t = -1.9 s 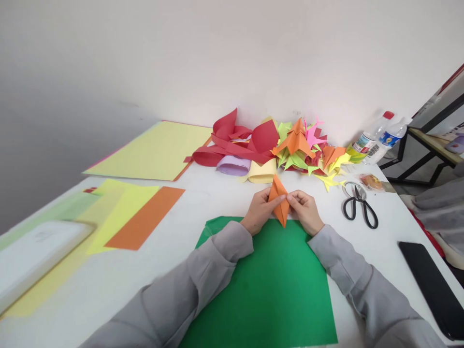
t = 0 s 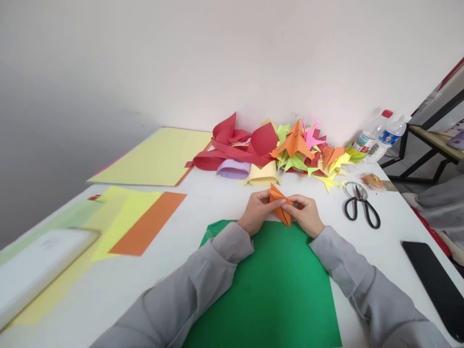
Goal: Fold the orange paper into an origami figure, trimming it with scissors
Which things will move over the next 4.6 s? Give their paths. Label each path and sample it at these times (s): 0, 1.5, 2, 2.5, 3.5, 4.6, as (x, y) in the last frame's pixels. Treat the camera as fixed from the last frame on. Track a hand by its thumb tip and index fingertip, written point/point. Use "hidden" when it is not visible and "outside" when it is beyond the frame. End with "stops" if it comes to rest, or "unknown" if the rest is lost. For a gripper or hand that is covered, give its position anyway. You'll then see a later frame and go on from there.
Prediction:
folded orange origami paper: (280, 205) (288, 217) (288, 215) (288, 212) (282, 211) (282, 211)
left hand: (285, 201)/(283, 200) (281, 202)/(278, 196) (277, 194)/(279, 192) (271, 183)/(279, 184) (283, 194)/(284, 198) (276, 186)/(284, 193)

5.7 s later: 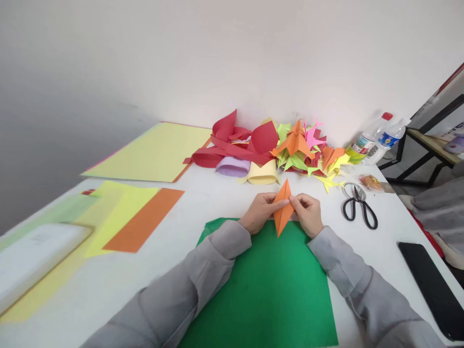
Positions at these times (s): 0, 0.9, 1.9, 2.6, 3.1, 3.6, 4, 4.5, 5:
folded orange origami paper: (283, 207) (286, 217) (287, 217) (287, 217) (287, 215) (286, 213) (285, 211) (282, 206) (281, 201)
left hand: (290, 201)/(289, 205) (294, 214)/(292, 216) (296, 211)/(290, 216) (298, 212)/(291, 218) (297, 209)/(290, 214) (295, 206)/(289, 211) (294, 205)/(290, 210) (289, 198)/(287, 205) (287, 197)/(281, 203)
right hand: (290, 197)/(292, 208) (299, 191)/(295, 192) (297, 191)/(298, 199) (300, 187)/(297, 200) (301, 187)/(299, 203) (298, 189)/(294, 205) (293, 192)/(294, 207) (292, 193)/(293, 210) (288, 197)/(293, 210)

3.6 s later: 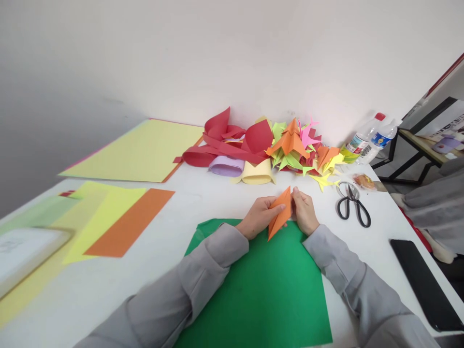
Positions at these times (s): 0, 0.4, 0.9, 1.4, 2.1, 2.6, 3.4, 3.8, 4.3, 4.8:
folded orange origami paper: (281, 213) (280, 211) (277, 206) (275, 200) (276, 193) (274, 191) (270, 187) (267, 187) (280, 201) (284, 214)
left hand: (290, 206)/(284, 211) (289, 204)/(284, 210) (284, 198)/(281, 205) (281, 196)/(276, 203) (281, 197)/(279, 200) (279, 195)/(277, 198) (276, 192)/(275, 191) (274, 191)/(272, 189) (286, 205)/(284, 203) (288, 206)/(284, 213)
right hand: (293, 189)/(289, 204) (288, 191)/(289, 207) (286, 192)/(288, 210) (282, 196)/(287, 210) (279, 199)/(283, 212) (273, 206)/(281, 216) (274, 205)/(283, 214) (273, 206)/(281, 215) (283, 195)/(282, 207) (283, 197)/(283, 203)

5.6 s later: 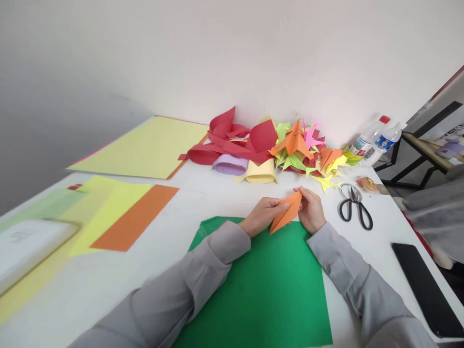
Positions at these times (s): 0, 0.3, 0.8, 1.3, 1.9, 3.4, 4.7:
folded orange origami paper: (287, 212) (288, 211) (284, 214) (284, 215) (289, 211) (296, 200) (288, 202)
left hand: (293, 205)/(291, 215) (291, 202)/(291, 216) (294, 205)/(291, 217) (293, 207)/(291, 220) (294, 207)/(292, 221) (293, 212)/(297, 211) (298, 216)/(294, 218)
right hand: (300, 188)/(296, 191) (300, 188)/(296, 190) (298, 188)/(293, 192) (291, 193)/(287, 200) (302, 184)/(299, 191) (303, 185)/(300, 191) (292, 192)/(290, 204)

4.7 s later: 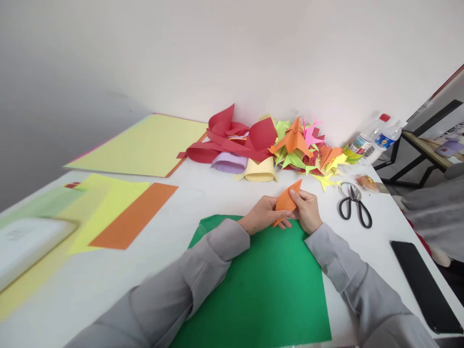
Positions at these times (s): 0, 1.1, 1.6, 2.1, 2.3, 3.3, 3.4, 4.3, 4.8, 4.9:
folded orange origami paper: (287, 200) (289, 196) (283, 191) (285, 201) (287, 207) (283, 211) (283, 209) (277, 199) (283, 212) (284, 212)
left hand: (297, 214)/(294, 217) (295, 207)/(293, 212) (292, 205)/(289, 209) (292, 204)/(289, 217) (293, 209)/(290, 223) (292, 205)/(289, 216) (292, 203)/(290, 214) (285, 194)/(285, 201) (292, 207)/(287, 217) (292, 207)/(287, 217)
right hand: (291, 191)/(290, 203) (295, 189)/(293, 202) (289, 192)/(293, 203) (285, 197)/(284, 203) (291, 191)/(288, 195) (295, 188)/(295, 200) (298, 186)/(296, 199) (284, 198)/(286, 203) (294, 188)/(295, 197) (295, 188)/(295, 197)

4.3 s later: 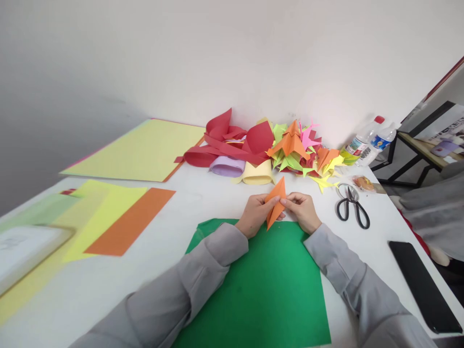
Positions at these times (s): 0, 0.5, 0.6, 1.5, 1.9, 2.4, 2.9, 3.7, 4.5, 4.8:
folded orange origami paper: (276, 202) (281, 214) (282, 214) (283, 214) (278, 217) (281, 212) (283, 208) (288, 201) (290, 200) (292, 198)
left hand: (283, 197)/(283, 204) (290, 210)/(285, 219) (290, 209)/(285, 220) (291, 210)/(286, 222) (286, 203)/(286, 200) (285, 202)/(283, 201) (285, 203)/(283, 202) (284, 200)/(280, 201) (286, 201)/(283, 202) (284, 197)/(281, 199)
right hand: (282, 200)/(284, 205) (292, 190)/(293, 199) (293, 190)/(293, 199) (292, 191)/(294, 198) (286, 198)/(287, 202) (293, 192)/(294, 195) (283, 201)/(285, 202) (300, 186)/(301, 190) (290, 194)/(291, 196) (295, 191)/(295, 190)

